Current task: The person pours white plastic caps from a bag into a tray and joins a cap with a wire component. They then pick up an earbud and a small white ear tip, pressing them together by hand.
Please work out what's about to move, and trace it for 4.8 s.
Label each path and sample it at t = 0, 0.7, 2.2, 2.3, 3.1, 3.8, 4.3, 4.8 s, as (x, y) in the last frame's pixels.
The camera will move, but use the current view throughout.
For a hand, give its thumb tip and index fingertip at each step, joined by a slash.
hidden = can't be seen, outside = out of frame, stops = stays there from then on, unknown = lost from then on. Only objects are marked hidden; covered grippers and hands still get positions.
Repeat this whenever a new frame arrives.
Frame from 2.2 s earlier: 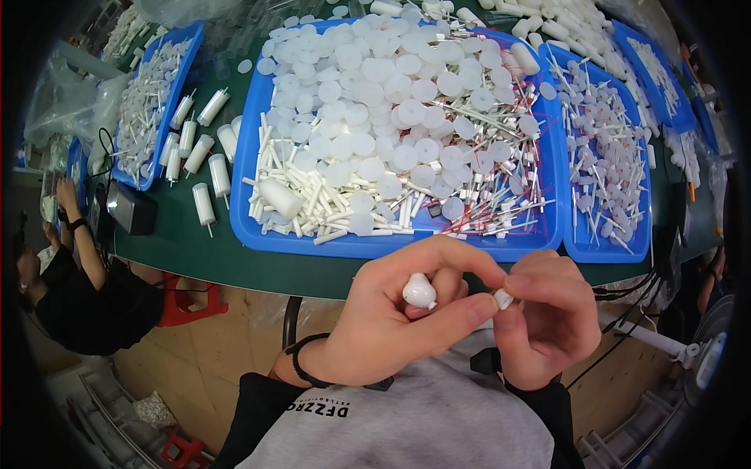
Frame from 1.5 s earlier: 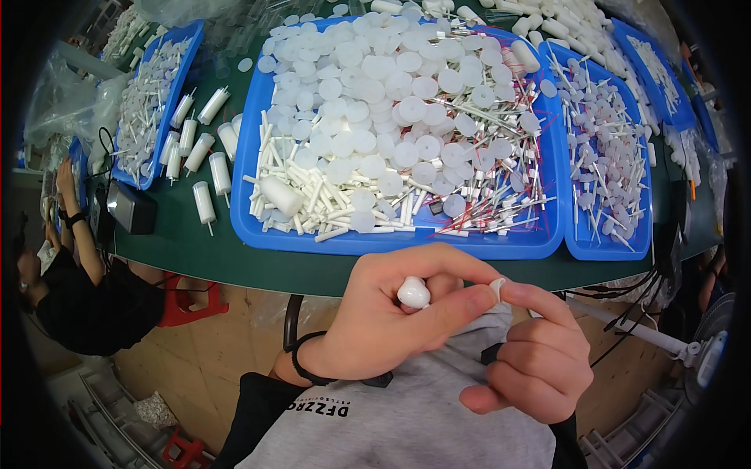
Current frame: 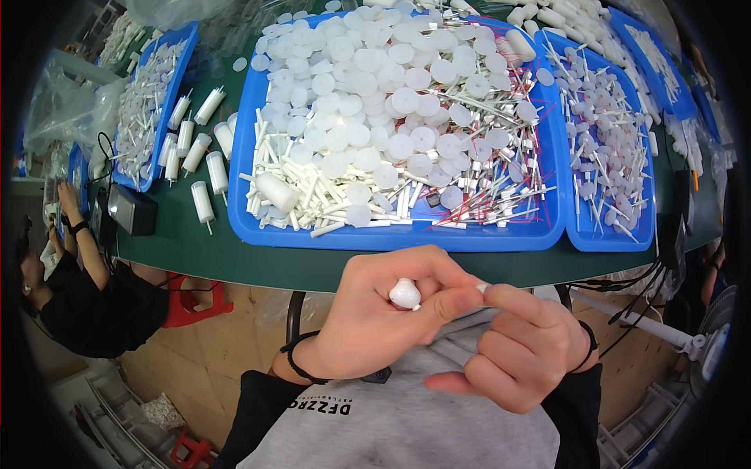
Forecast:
white wireless earbud: (405, 294) (400, 321) (415, 305) (414, 305) (407, 314) (406, 301) (405, 310) (400, 311)
small white ear tip: (482, 287) (486, 331) (482, 301) (481, 302) (480, 311) (476, 308) (475, 336) (477, 323)
left hand: (472, 298)/(473, 290) (483, 334)/(481, 316) (471, 316)/(470, 297) (471, 317)/(470, 297) (467, 321)/(464, 300) (466, 309)/(461, 300) (453, 328)/(472, 310) (460, 320)/(465, 308)
right hand: (433, 380)/(509, 361) (470, 333)/(488, 320) (488, 303)/(487, 293) (487, 306)/(487, 295) (485, 314)/(486, 300) (485, 310)/(485, 301) (474, 338)/(480, 309) (480, 323)/(483, 300)

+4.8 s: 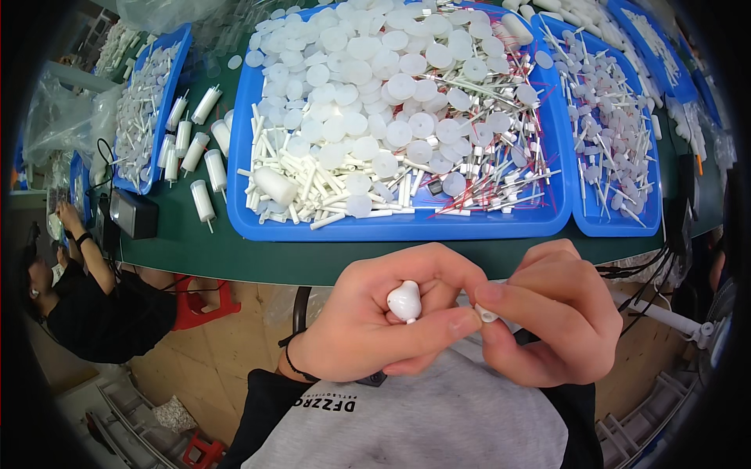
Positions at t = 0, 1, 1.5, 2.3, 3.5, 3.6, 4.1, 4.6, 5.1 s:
white wireless earbud: (405, 301) (478, 293) (482, 298) (470, 285) (476, 315) (474, 315) (475, 313) (465, 307) (454, 302)
small white ear tip: (486, 313) (535, 300) (518, 305) (511, 304) (527, 318) (527, 317) (523, 314) (517, 319) (486, 325)
left hand: (469, 310)/(473, 298) (473, 298)/(505, 242) (456, 290)/(489, 267) (450, 267)/(482, 264) (450, 303)/(480, 289) (449, 302)/(476, 288) (451, 308)/(456, 282) (451, 328)/(455, 273) (484, 342)/(447, 269)
right hand: (489, 312)/(492, 288) (514, 302)/(523, 278) (498, 303)/(500, 295) (478, 305)/(502, 287) (506, 327)/(514, 295) (508, 326)/(513, 292) (512, 320)/(513, 294) (505, 330)/(510, 302) (473, 336)/(476, 307)

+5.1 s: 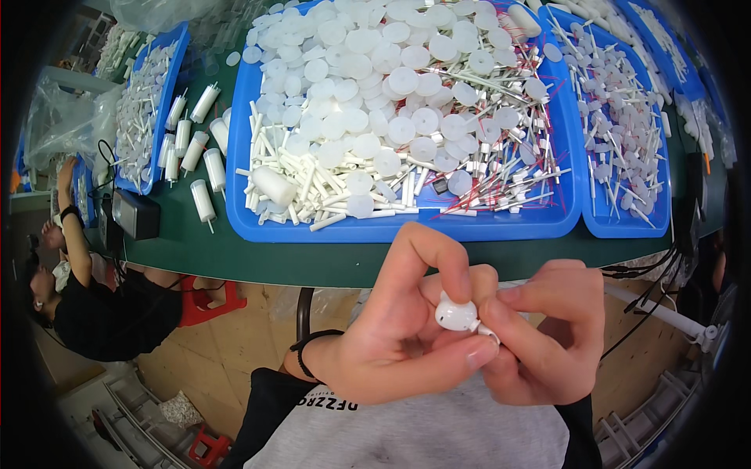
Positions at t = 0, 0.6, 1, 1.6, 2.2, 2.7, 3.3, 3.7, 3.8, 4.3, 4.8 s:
white wireless earbud: (456, 314) (460, 309) (489, 324) (499, 327) (494, 323) (498, 339) (509, 344) (511, 340) (510, 338) (497, 325) (490, 293)
small white ear tip: (489, 335) (490, 323) (539, 311) (528, 315) (521, 317) (526, 328) (534, 327) (529, 318) (527, 318) (515, 311) (511, 289)
left hand: (487, 356)/(450, 280) (488, 337)/(455, 278) (480, 339)/(481, 285) (485, 356)/(457, 297) (487, 347)/(444, 290) (477, 338)/(473, 303) (486, 361)/(505, 323) (490, 349)/(504, 321) (490, 347)/(498, 316) (469, 331)/(478, 307) (475, 316)/(472, 278)
right hand: (476, 345)/(479, 319) (486, 326)/(499, 311) (533, 327)/(532, 290) (512, 333)/(523, 293) (510, 326)/(513, 302) (512, 343)/(520, 321) (529, 328)/(517, 311) (535, 316)/(512, 306) (534, 316)/(512, 305) (509, 322)/(507, 302) (513, 305)/(503, 281)

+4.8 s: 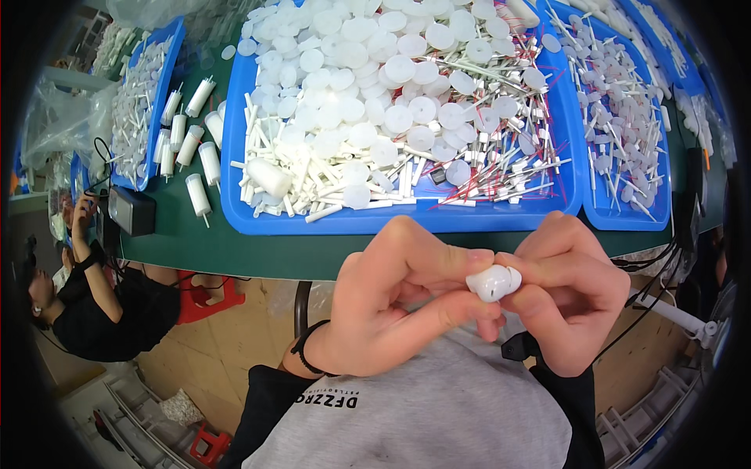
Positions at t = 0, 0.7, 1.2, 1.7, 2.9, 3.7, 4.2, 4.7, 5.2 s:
white wireless earbud: (492, 284) (460, 211) (451, 221) (473, 233) (484, 260) (469, 258) (462, 246) (472, 248) (478, 250)
small white ear tip: (513, 279) (505, 196) (498, 157) (518, 227) (497, 240) (488, 245) (481, 234) (496, 253) (493, 265)
left hand: (476, 308)/(472, 268) (453, 225)/(445, 199) (444, 244)/(441, 204) (469, 260)/(454, 213) (482, 294)/(463, 248) (471, 284)/(451, 251) (463, 274)/(442, 237) (459, 280)/(461, 224) (470, 261)/(474, 230)
right hand: (515, 296)/(505, 272) (546, 189)/(554, 167) (516, 166)/(521, 148) (511, 233)/(517, 202) (499, 250)/(499, 219) (490, 261)/(491, 230) (481, 262)/(484, 210) (486, 275)/(494, 225) (487, 279)/(507, 237)

